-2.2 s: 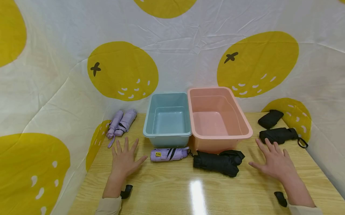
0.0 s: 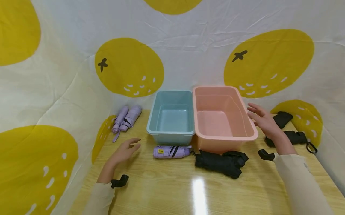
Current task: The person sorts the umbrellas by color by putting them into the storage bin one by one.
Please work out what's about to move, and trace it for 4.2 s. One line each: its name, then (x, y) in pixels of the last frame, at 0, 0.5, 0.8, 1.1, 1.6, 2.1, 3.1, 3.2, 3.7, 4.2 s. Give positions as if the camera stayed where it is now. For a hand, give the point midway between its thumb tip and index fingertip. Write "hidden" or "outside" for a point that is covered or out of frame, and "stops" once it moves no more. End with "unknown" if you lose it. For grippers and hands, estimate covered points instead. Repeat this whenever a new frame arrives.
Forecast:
purple folded umbrella with black stripes: (130, 118) (130, 118) (130, 118) (130, 118) (132, 116) (133, 116) (135, 117) (135, 118) (132, 111) (141, 98)
left hand: (138, 142) (133, 135) (127, 128) (122, 123) (128, 116) (132, 114) (134, 117) (134, 117) (131, 109) (139, 96)

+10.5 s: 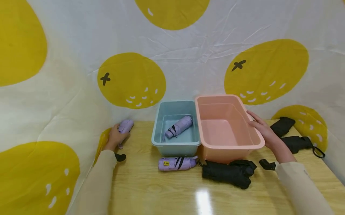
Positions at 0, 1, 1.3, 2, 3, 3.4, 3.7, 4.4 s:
plain purple folded umbrella: hidden (130, 127) (132, 123) (140, 115) (165, 109) (170, 110) (173, 111) (178, 115)

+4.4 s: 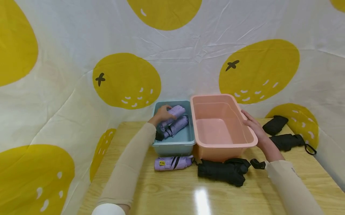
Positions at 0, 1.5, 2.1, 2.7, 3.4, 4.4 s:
left hand: (173, 114) (171, 119) (173, 109) (174, 110) (175, 161) (173, 169)

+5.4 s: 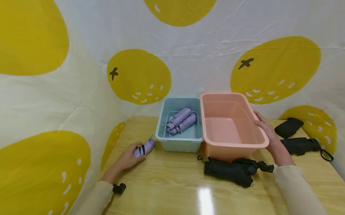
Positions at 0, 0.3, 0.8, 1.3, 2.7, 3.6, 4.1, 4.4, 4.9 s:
purple folded umbrella with yellow sticker: (142, 150) (141, 140) (139, 135) (139, 126) (175, 104) (179, 108) (179, 110) stops
left hand: (143, 152) (142, 141) (140, 132) (140, 122) (176, 105) (181, 106) stops

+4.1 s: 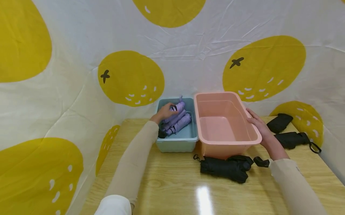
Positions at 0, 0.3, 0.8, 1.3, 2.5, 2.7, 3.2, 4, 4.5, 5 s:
black folded umbrella: (226, 168) (226, 168) (226, 168) (226, 168) (226, 168) (226, 168) (226, 168) (226, 168) (225, 168) (242, 174)
left hand: (175, 109) (174, 110) (174, 108) (174, 103) (151, 116) (152, 120) (156, 125) (154, 123) stops
right hand: (249, 113) (249, 113) (249, 113) (249, 113) (268, 127) (264, 135) (263, 146) (229, 163) (216, 171) (232, 177)

